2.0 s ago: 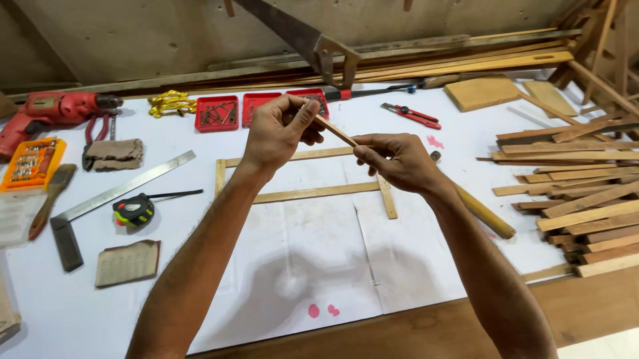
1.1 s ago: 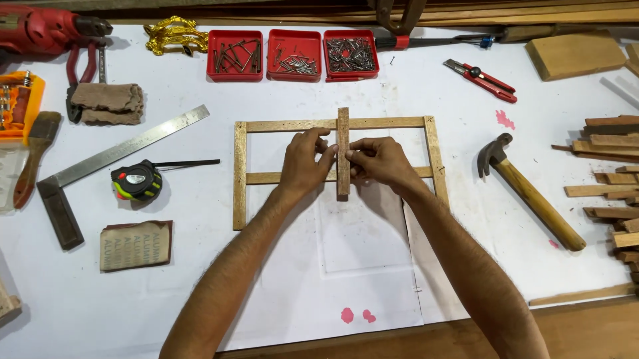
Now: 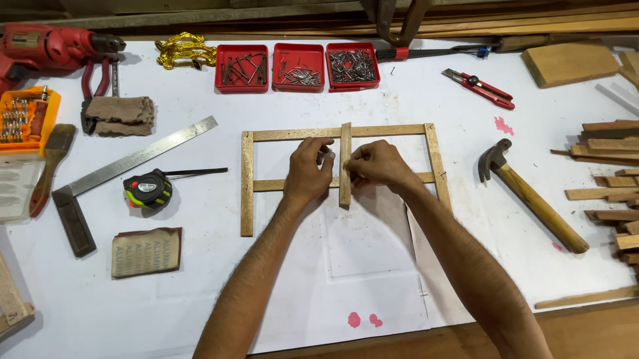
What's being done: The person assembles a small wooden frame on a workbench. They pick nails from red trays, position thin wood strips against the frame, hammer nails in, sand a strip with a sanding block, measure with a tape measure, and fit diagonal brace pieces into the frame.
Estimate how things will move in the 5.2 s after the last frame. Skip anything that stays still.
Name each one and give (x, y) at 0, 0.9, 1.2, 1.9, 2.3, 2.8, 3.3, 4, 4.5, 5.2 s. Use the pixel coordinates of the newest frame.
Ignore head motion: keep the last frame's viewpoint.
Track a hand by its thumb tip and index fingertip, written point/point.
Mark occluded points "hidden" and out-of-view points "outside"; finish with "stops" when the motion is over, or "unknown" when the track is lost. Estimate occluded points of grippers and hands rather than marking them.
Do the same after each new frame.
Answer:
short wooden strip: (345, 166) (343, 168) (343, 169) (343, 173) (329, 152) (296, 161) (295, 165) stops
left hand: (333, 154)/(332, 141) (342, 172)/(338, 139) (344, 173)/(337, 140) (339, 170)/(338, 150) (264, 174)/(266, 158) (262, 199)/(251, 177) stops
right hand: (347, 164)/(351, 167) (349, 166)/(350, 152) (349, 166)/(349, 153) (340, 169)/(355, 159) (332, 165)/(327, 155) (291, 177)/(282, 166) (285, 181)/(278, 168) stops

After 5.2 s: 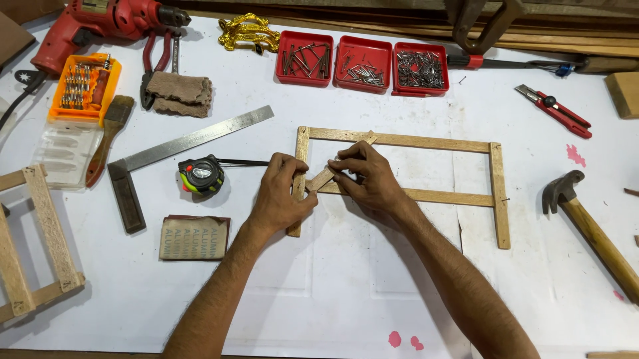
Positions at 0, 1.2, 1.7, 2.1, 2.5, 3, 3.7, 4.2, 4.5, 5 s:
small metal nail: hidden hidden hidden hidden hidden (456, 79) (458, 156) (475, 136) (484, 126) (498, 110)
left hand: (313, 194)/(304, 168) (378, 108)/(372, 98) (404, 73)/(402, 63) (406, 72)/(405, 62) (407, 79)/(411, 64) (450, 106)/(449, 85) (453, 158)/(448, 159) (408, 72)/(404, 68) (409, 69)/(409, 67) (494, 117)/(497, 111)
right hand: (334, 177)/(329, 165) (464, 105)/(466, 94) (445, 71)/(441, 63) (436, 64)/(435, 59) (449, 59)/(446, 50) (467, 79)/(460, 83) (476, 157)/(463, 156) (446, 74)/(445, 73) (433, 54)/(436, 51) (501, 113)/(479, 107)

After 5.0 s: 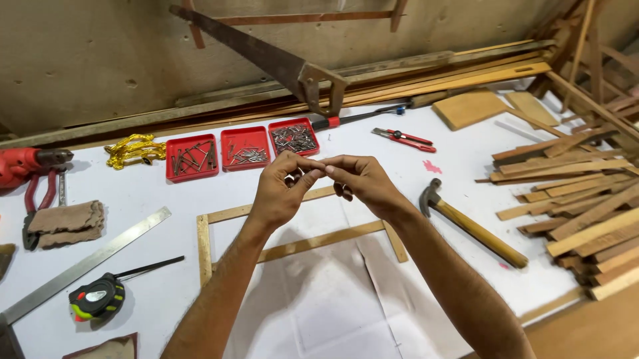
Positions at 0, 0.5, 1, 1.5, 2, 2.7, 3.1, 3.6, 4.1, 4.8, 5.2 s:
claw hammer with wooden handle: (469, 226) (469, 226) (454, 223) (453, 222) (432, 219) (324, 220) (322, 218) (319, 218) (315, 220) (302, 220) (305, 223)
small metal nail: (326, 168) (431, 205) hidden hidden hidden hidden hidden (247, 202) stops
left hand: (322, 173)/(323, 168) (431, 208)/(427, 201) (438, 191)/(436, 190) (434, 178)/(433, 176) (376, 172)/(373, 164) (226, 209)/(225, 204) (240, 199)/(239, 197) (246, 203)/(245, 199) (250, 204)/(248, 201) stops
right hand: (328, 169)/(317, 168) (433, 212)/(427, 208) (449, 225)/(455, 208) (449, 214)/(453, 208) (431, 204)/(424, 219) (288, 215)/(298, 225) (283, 210)/(294, 220) (282, 208)/(296, 219) (280, 211)/(296, 221) (272, 216)/(268, 192) (275, 219)/(274, 202)

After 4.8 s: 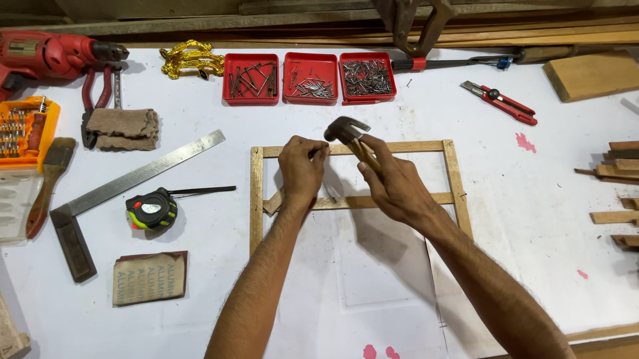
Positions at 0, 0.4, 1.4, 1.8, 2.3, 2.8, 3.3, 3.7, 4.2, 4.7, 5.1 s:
claw hammer with wooden handle: (381, 175) (380, 177) (385, 164) (383, 167) (379, 176) (373, 176) (461, 191) (548, 238) (560, 256) (574, 263) (574, 263)
left hand: (327, 148)/(326, 146) (328, 151)/(324, 147) (324, 157)/(315, 146) (323, 157)/(315, 146) (332, 159)/(318, 149) (328, 165)/(317, 152) (404, 175)/(393, 137) (547, 230)/(553, 183) (546, 245)/(559, 204) (523, 206)/(549, 182) (387, 200)/(391, 175)
right hand: (362, 167)/(362, 138) (360, 170)/(360, 149) (368, 157)/(369, 129) (364, 160)/(366, 132) (362, 168)/(364, 143) (359, 172)/(359, 153) (462, 199)/(466, 174) (566, 243)/(572, 230) (574, 254)/(585, 240) (549, 221)/(574, 192) (413, 204)/(421, 177)

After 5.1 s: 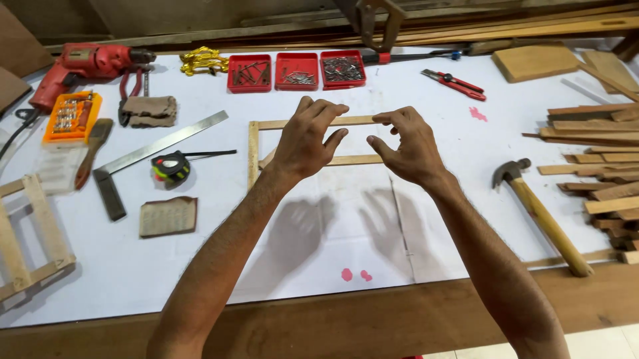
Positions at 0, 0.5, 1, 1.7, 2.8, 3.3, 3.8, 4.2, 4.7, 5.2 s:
black and green tape measure: (171, 168) (171, 168) (171, 168) (171, 168) (256, 132) (329, 137) (333, 133) (328, 131) stops
left hand: (345, 134)/(345, 111) (261, 174)/(249, 157) (260, 171)/(255, 163) (246, 167)/(233, 148) (274, 150)/(233, 113) (311, 154)/(299, 134) (264, 136)/(262, 133) (260, 128)/(256, 126) (258, 123)/(255, 121) (258, 123)/(255, 121)
right hand: (368, 141)/(374, 120) (277, 168)/(279, 155) (279, 168)/(278, 161) (272, 163)/(273, 153) (248, 152)/(247, 116) (318, 153)/(325, 135) (321, 141)/(323, 127) (321, 138)/(321, 122) (324, 136)/(323, 116) (323, 137)/(324, 117)

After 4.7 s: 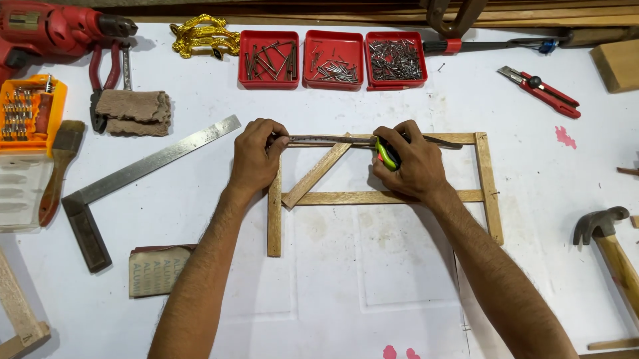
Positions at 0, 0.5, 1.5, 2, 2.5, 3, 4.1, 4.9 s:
black and green tape measure: (388, 153) (388, 152) (279, 205) (159, 207) (160, 216) hidden (161, 215) (161, 215)
folded sandpaper: (160, 270) (160, 270) (160, 270) (160, 270) (160, 270) (180, 258) (338, 189) (322, 179)
left hand: (289, 138)/(285, 136) (289, 138)/(284, 135) (239, 221)/(234, 199) (134, 234)/(124, 214) (166, 259)/(154, 245) (174, 242)/(166, 238) (308, 191)/(320, 172) (304, 186)/(315, 166)
right hand: (377, 160)/(378, 133) (376, 162)/(378, 133) (265, 250)/(248, 200) (160, 245)/(130, 203) (166, 245)/(143, 206) (200, 262)/(196, 214) (348, 196)/(334, 171) (340, 197)/(324, 174)

